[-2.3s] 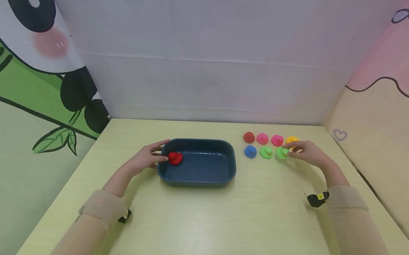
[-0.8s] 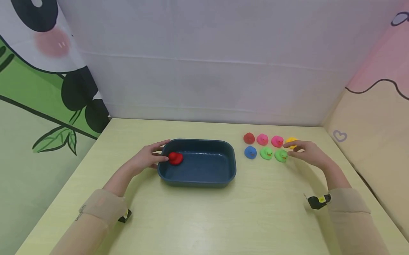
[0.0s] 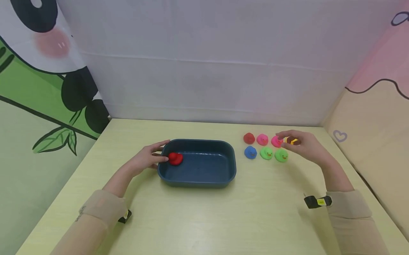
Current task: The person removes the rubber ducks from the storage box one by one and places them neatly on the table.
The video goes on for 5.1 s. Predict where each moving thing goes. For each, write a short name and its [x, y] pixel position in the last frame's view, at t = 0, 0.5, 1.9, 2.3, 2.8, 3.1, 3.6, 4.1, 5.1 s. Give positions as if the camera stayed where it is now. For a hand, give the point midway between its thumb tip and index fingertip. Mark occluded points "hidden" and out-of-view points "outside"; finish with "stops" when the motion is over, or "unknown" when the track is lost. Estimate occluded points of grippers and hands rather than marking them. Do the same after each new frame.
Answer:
right hand: [272, 142] [266, 136] [206, 135] [189, 138] [176, 143] [170, 144] [169, 150] [169, 155] [169, 160]

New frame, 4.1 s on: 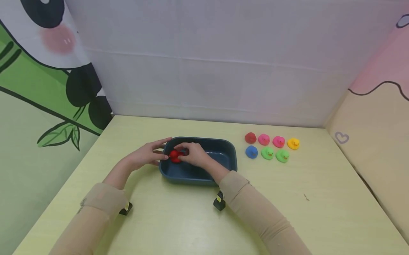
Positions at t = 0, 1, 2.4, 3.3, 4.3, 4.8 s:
red rubber duck: [176, 156] [179, 161] [190, 153] [219, 145] [262, 137] [289, 134]
right hand: [171, 153] [171, 158] [183, 151] [214, 143] [260, 135] [287, 132]

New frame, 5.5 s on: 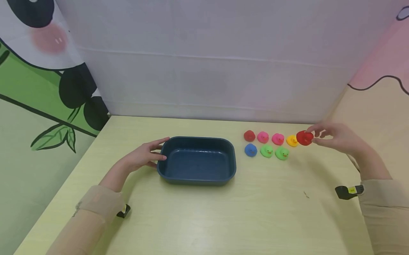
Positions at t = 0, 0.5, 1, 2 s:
red rubber duck: [305, 138] [304, 148] [299, 155] [298, 156]
right hand: [303, 138] [301, 147] [296, 153] [292, 154]

